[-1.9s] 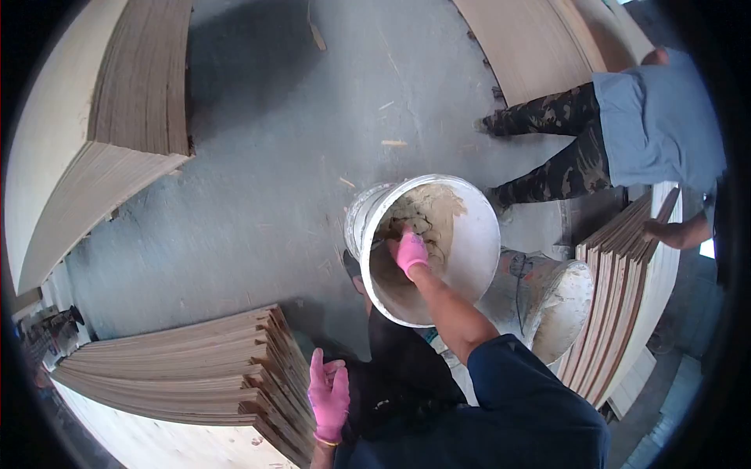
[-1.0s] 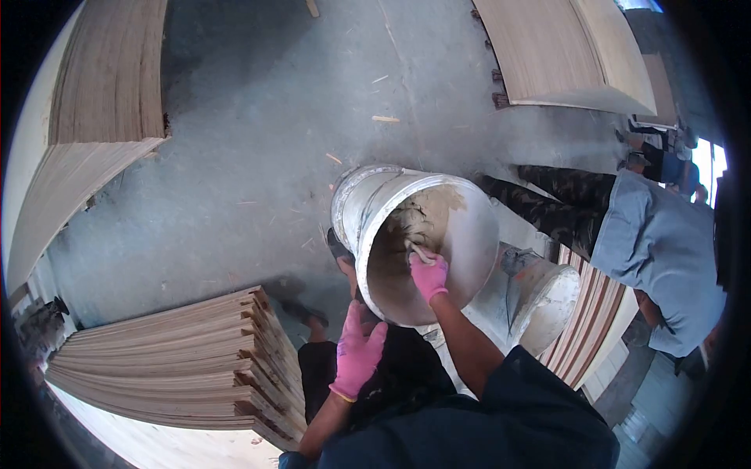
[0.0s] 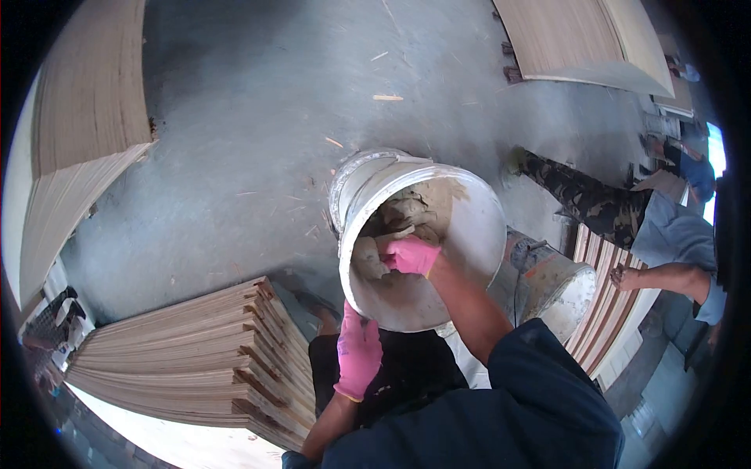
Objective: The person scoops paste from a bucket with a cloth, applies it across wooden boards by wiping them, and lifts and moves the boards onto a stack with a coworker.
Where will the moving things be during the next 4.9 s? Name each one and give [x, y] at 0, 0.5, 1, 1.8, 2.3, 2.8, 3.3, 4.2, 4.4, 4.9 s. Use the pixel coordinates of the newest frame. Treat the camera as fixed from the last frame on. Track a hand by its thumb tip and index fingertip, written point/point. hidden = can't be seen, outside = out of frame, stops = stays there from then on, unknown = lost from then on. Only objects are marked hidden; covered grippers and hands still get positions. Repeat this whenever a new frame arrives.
putty scraper loaded with gray paste: [380, 250] [357, 375] outside outside outside outside outside outside stops
left hand: [375, 324]/[356, 297] [289, 386]/[305, 359] outside [437, 466]/[437, 463] outside outside unknown
right hand: [387, 264]/[380, 255] [364, 379]/[343, 375] outside outside outside outside outside outside stops

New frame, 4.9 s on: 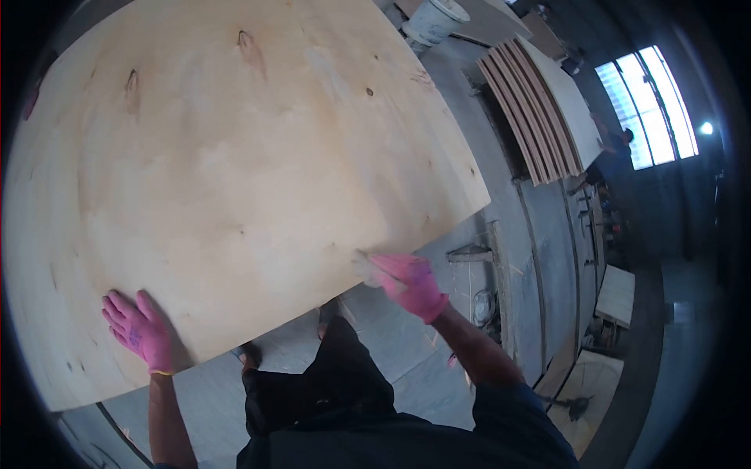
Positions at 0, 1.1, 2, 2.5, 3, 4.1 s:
putty scraper loaded with gray paste: [373, 269] [120, 333] [81, 264] [87, 386] [47, 349] hidden
left hand: [137, 295]/[109, 294] [58, 336]/[41, 321] [32, 293]/[21, 288] unknown
right hand: [378, 274]/[370, 260] [117, 332]/[119, 312] [80, 264]/[82, 253] [86, 385]/[85, 377] [44, 348]/[45, 338] unknown

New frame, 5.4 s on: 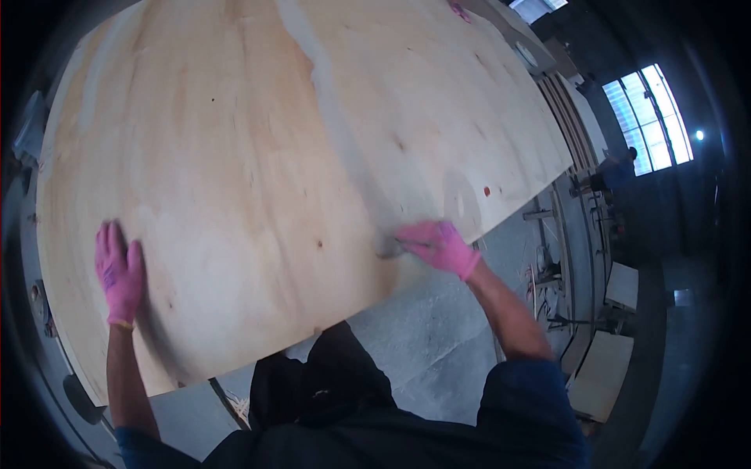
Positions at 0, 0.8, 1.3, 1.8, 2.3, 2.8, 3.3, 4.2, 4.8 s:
putty scraper loaded with gray paste: [397, 244] [195, 267] [128, 301] [75, 138] [85, 293] [93, 339] [91, 392] [78, 388] [49, 292]
left hand: [130, 245]/[110, 223] [78, 349]/[62, 347] [59, 326]/[43, 315] [51, 310]/[43, 302] [51, 313]/[45, 305] [60, 342]/[53, 327] [59, 341]/[52, 324] [32, 314]/[36, 309] [58, 105]/[65, 87]
right hand: [406, 244]/[399, 236] [187, 256]/[192, 245] [130, 309]/[124, 282] [65, 132]/[83, 114] [86, 298]/[86, 285] [91, 338]/[90, 325] [94, 398]/[87, 386] [78, 395]/[81, 391] [47, 287]/[55, 292]

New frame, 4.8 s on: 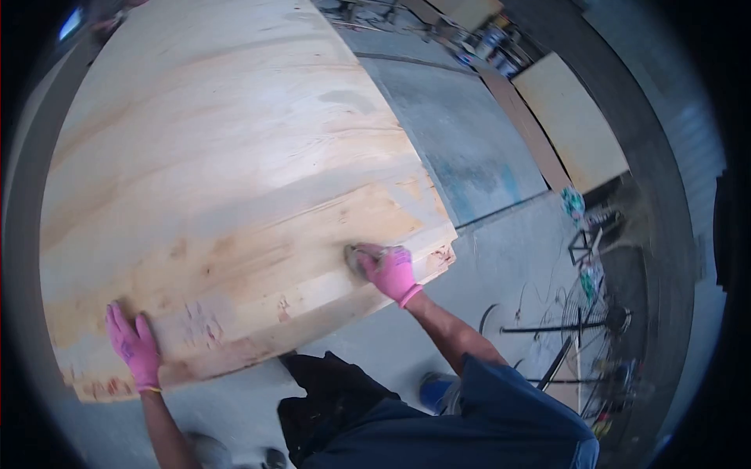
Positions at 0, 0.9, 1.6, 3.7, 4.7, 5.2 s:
putty scraper loaded with gray paste: [361, 258] [274, 288] [222, 254] hidden hidden hidden
left hand: [131, 317]/[111, 301] [81, 272]/[67, 260] [61, 312]/[48, 292] unknown
right hand: [357, 258]/[358, 249] [276, 293]/[282, 284] [224, 239]/[233, 239] unknown

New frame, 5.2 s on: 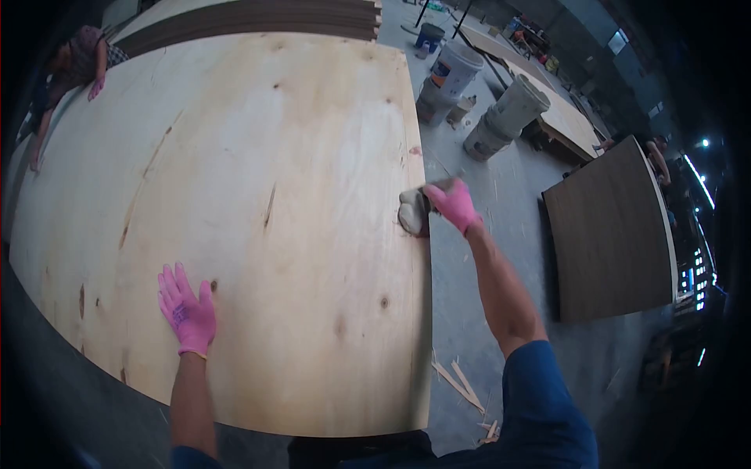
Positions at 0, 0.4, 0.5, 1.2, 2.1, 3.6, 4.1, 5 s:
putty scraper loaded with gray paste: [420, 206] [407, 287] [404, 343] [388, 434] [157, 174] [84, 292] [64, 325] [49, 262]
left hand: [202, 285]/[175, 265] [201, 286]/[176, 266] [197, 299]/[178, 273] [141, 322]/[123, 304] [71, 237]/[62, 225] [47, 260]/[41, 250] [49, 264]/[43, 252] [41, 250]/[36, 238]
right hand: [423, 189]/[423, 192] [418, 296]/[414, 286] [416, 350]/[412, 340] [399, 441]/[395, 431] [154, 168]/[162, 162] [83, 292]/[87, 290] [64, 330]/[64, 323] [47, 258]/[52, 257]

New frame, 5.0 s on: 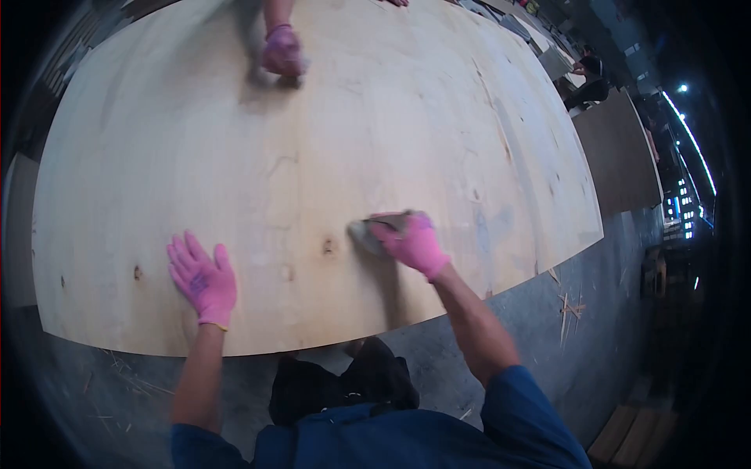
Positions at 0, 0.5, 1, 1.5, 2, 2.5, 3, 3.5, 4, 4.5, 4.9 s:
putty scraper loaded with gray paste: [375, 232] [362, 301] [537, 139] [523, 124] [361, 79] [269, 141] [287, 237] [237, 364] [133, 276] [109, 349] [175, 318]
left hand: [217, 248]/[184, 232] [174, 223]/[153, 198] [167, 231]/[146, 219] [173, 246]/[154, 228] [133, 223]/[112, 219] [132, 228]/[109, 226] [88, 301]/[73, 298] [95, 299]/[78, 291] [56, 302]/[46, 295] stops
right hand: [374, 226]/[374, 221] [368, 300]/[365, 292] [545, 136]/[539, 133] [524, 121]/[524, 123] [368, 66]/[363, 68] [273, 138]/[274, 132] [282, 231]/[281, 222] [242, 370]/[241, 357] [124, 263]/[134, 255] [114, 357]/[108, 346] [174, 316]/[181, 306]

